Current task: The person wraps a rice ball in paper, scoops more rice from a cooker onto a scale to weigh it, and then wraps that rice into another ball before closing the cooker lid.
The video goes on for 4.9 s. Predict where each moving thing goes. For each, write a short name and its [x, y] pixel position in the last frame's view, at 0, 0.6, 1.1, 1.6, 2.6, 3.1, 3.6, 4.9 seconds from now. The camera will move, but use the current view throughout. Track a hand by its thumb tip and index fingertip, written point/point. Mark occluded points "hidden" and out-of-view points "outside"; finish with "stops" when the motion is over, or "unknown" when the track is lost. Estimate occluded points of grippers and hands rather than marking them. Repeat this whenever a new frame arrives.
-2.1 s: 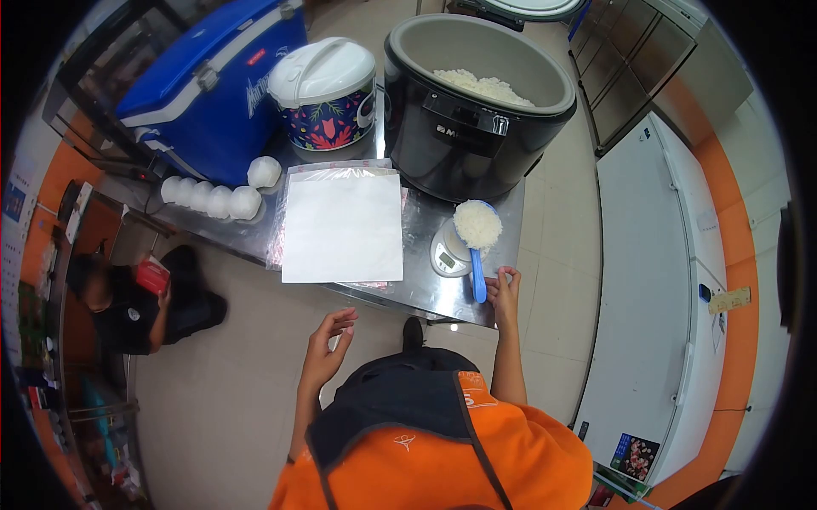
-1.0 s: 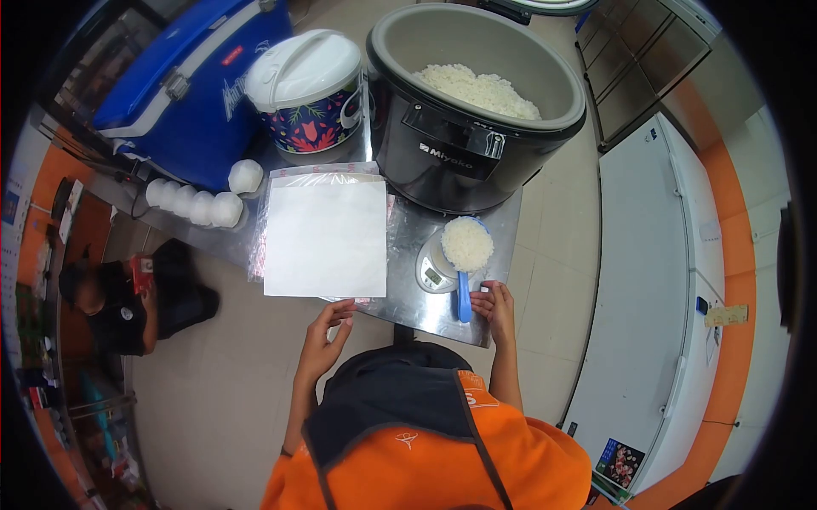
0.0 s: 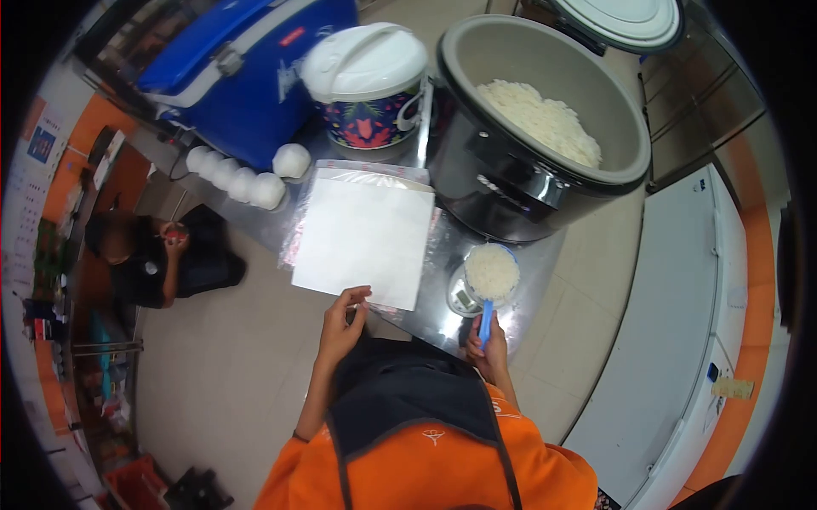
blue plastic rice scoop: [490, 287] [377, 225] [353, 232] [363, 236] [481, 264] [496, 282] [505, 284] [491, 269]
round portion of cooked rice: [492, 270] hidden hidden hidden [372, 234] stops
left hand: [367, 305]/[368, 290] [325, 294]/[326, 263] [332, 296]/[335, 267] [338, 294]/[340, 271] [334, 280]/[333, 279] [336, 280]/[333, 277] [338, 289]/[335, 285] [339, 292]/[336, 288]
right hand: [498, 311]/[476, 324] [392, 261]/[398, 268] [361, 248]/[377, 249] [371, 253]/[386, 252] [480, 288]/[492, 286] [489, 295]/[490, 294] [493, 297]/[516, 312] [402, 293]/[407, 292]

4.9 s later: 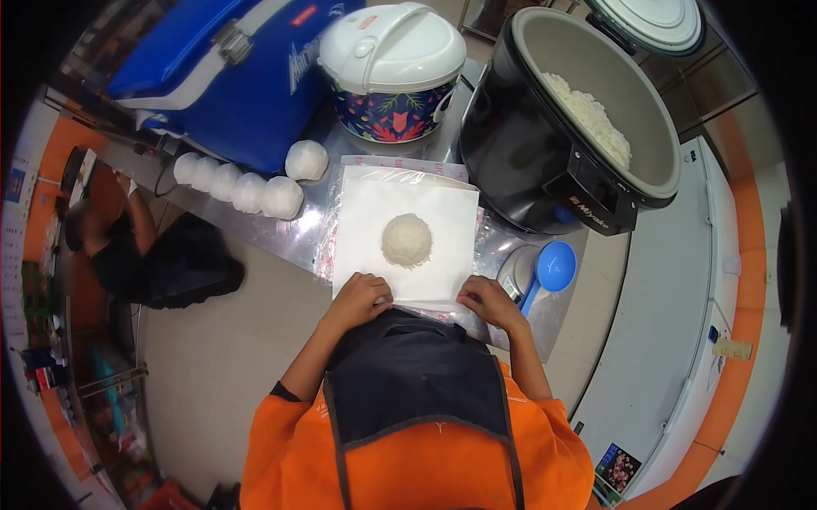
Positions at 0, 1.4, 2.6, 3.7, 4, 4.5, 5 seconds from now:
white wrapping paper sheet: [406, 242] [407, 234] [405, 213] [412, 231] [412, 229] [413, 232] [409, 241]
left hand: [391, 306]/[387, 302] [344, 242]/[342, 231] [369, 185]/[355, 154] [408, 214]/[408, 211] [401, 228]/[409, 220] [393, 241]/[409, 225] [370, 239]/[392, 225]
right hand: [460, 300]/[464, 298] [453, 263]/[457, 255] [457, 191]/[470, 171] [424, 261]/[418, 241] [417, 251]/[416, 229] [432, 242]/[438, 232] [436, 246]/[435, 235]

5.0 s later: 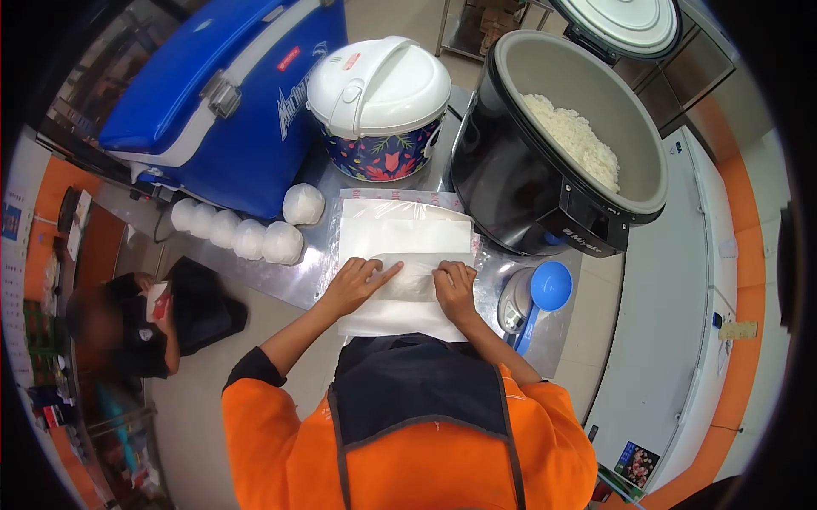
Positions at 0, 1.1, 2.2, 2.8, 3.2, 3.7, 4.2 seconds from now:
white wrapping paper sheet: [410, 277] [405, 286] [406, 288] [404, 290] [409, 309] [382, 322] [278, 355]
round portion of cooked rice: hidden [406, 286] [406, 288] [403, 289] [408, 307] [383, 319] [287, 349]
left hand: [373, 280]/[393, 265] [369, 305]/[375, 292] [378, 298]/[376, 291] [377, 300]/[372, 280] [389, 323]/[392, 296] [384, 357]/[356, 324] [299, 392]/[301, 370]
right hand: [437, 280]/[435, 271] [437, 302]/[436, 291] [443, 298]/[436, 289] [435, 294]/[435, 283] [437, 305]/[434, 291] [411, 305]/[391, 300] [277, 330]/[267, 330]

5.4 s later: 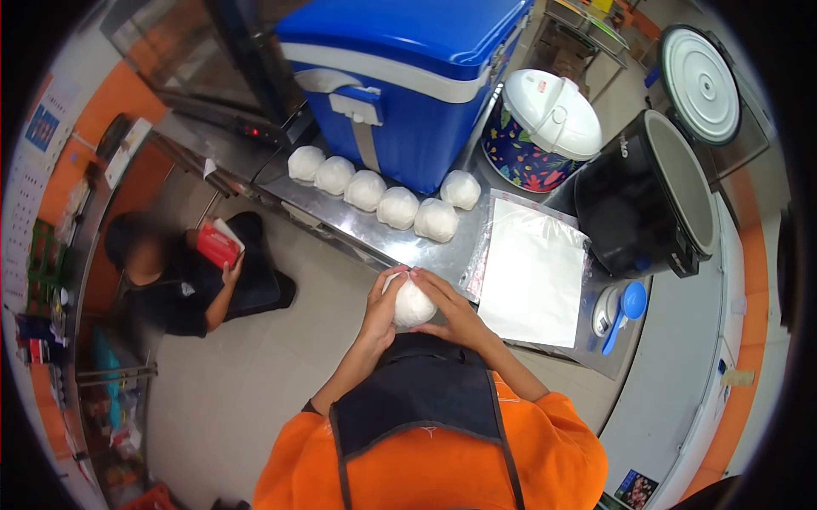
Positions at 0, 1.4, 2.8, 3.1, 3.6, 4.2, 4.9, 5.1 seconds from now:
blue plastic rice scoop: [629, 307] [629, 307] [738, 221] [676, 185] [676, 196] [692, 226] [678, 226] [693, 204]
white wrapping paper sheet: [411, 301] [477, 263] [478, 255] stops
round portion of cooked rice: [411, 301] [478, 263] hidden hidden hidden hidden hidden hidden
white wrapping paper sheet: [534, 280] [544, 279] [597, 227] stops
left hand: [403, 275]/[404, 267] [477, 279]/[472, 249] [572, 267]/[572, 256] [642, 247]/[630, 222] [668, 254]/[679, 239] [665, 269]/[678, 245] [669, 260]/[682, 241] [669, 261]/[681, 242]
right hand: [415, 332]/[415, 277] [535, 274]/[555, 262] [746, 235]/[752, 222] [692, 197]/[687, 181] [698, 207]/[688, 196] [704, 225]/[697, 227] [683, 216]/[682, 216] [702, 203]/[700, 197]

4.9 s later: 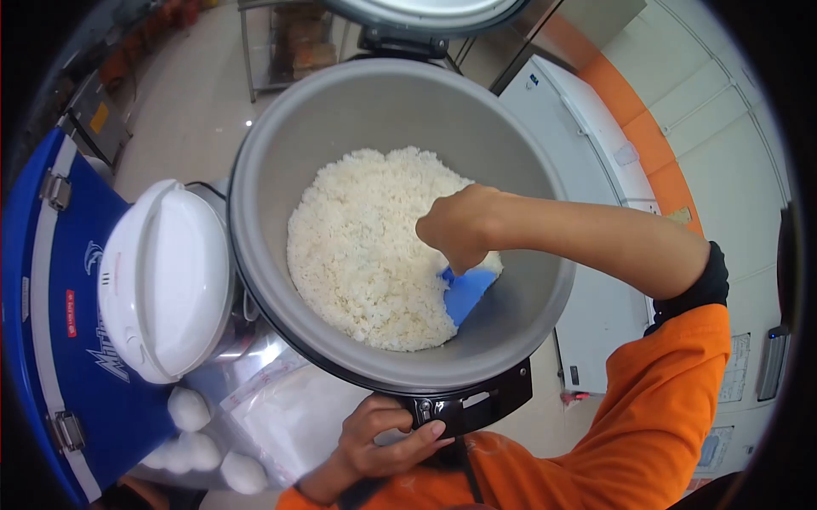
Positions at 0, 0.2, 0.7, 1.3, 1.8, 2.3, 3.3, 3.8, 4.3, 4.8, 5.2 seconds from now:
blue plastic rice scoop: [466, 288] [486, 233] [455, 246] [511, 259] [469, 273] [498, 289] [412, 283] [394, 232] [365, 244] [459, 274] [400, 226]
left hand: [445, 433]/[449, 429] [445, 433]/[445, 430] [446, 442]/[438, 436] [451, 433]/[439, 434] [457, 439]/[443, 436] [456, 431]/[442, 430] [446, 446]/[444, 443] [445, 441]/[428, 446] [454, 435]/[435, 445] stops
right hand: [471, 257]/[472, 251] [508, 218]/[499, 195] [492, 256]/[476, 239] [513, 243]/[525, 231] [470, 250]/[478, 238] [523, 269]/[551, 255] [446, 279]/[460, 265] [415, 225]/[435, 216] [392, 242]/[417, 238] [481, 270]/[497, 245] [423, 216]/[442, 197]

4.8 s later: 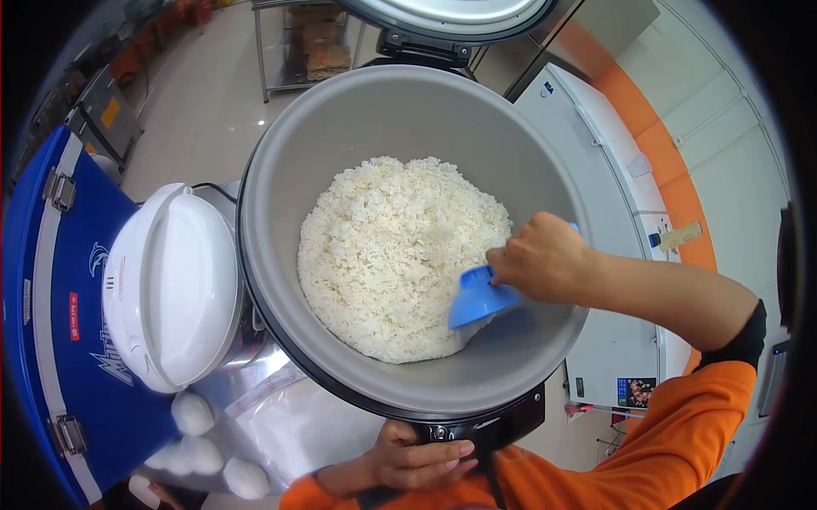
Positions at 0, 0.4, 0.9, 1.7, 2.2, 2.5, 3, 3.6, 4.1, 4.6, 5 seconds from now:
blue plastic rice scoop: [483, 295] [424, 241] [487, 228] [504, 209] [469, 197] [457, 202] [415, 205] [608, 191] [630, 265] [627, 292] [711, 225]
large rice cooker lid: [444, 14] [444, 14] [444, 14] [444, 14] [444, 14] [444, 14] [444, 14] [444, 14] outside outside outside
left hand: [470, 455]/[453, 464] [469, 453]/[457, 464] [467, 453]/[454, 463] [470, 452]/[454, 462] [489, 450]/[479, 462] [503, 445]/[497, 454] [502, 449]/[493, 457] unknown
right hand: [502, 288]/[518, 263] [445, 230]/[465, 211] [520, 204]/[520, 193] [523, 207]/[533, 195] [509, 197]/[518, 199] [506, 215]/[513, 220] [430, 182]/[459, 180] [661, 231]/[668, 197] [634, 303]/[636, 289] [629, 324]/[634, 319] [693, 252]/[688, 254]

